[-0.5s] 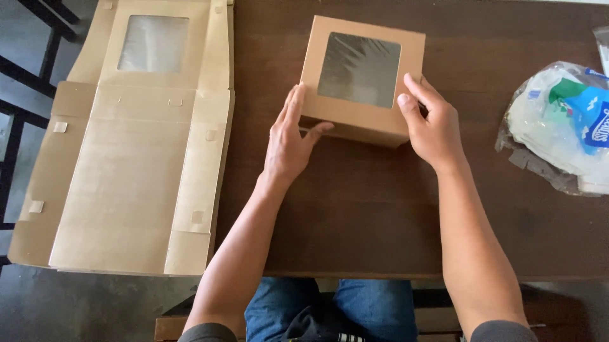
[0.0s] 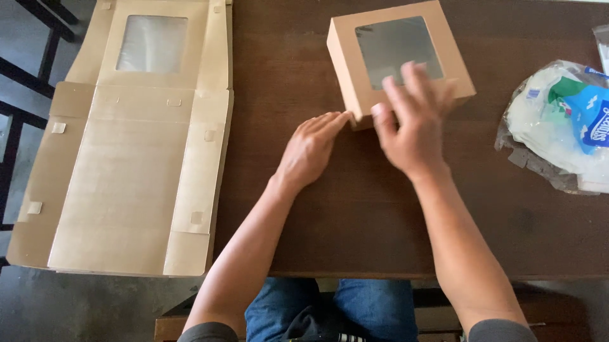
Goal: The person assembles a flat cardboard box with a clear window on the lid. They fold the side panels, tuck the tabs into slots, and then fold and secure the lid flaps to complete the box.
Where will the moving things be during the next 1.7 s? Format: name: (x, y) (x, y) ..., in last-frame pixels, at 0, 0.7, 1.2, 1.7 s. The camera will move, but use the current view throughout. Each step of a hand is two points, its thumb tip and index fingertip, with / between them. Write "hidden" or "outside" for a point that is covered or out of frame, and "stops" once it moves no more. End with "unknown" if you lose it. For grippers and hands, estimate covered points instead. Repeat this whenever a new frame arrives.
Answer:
assembled brown cardboard box with window: (400, 60) (466, 29) (500, 23) (501, 24)
left hand: (331, 133)/(345, 112) (340, 143)/(348, 130) (340, 142)/(347, 130) (330, 128)/(336, 118)
right hand: (379, 106)/(385, 84) (420, 77)/(417, 53) (459, 64)/(449, 43) (420, 90)/(426, 67)

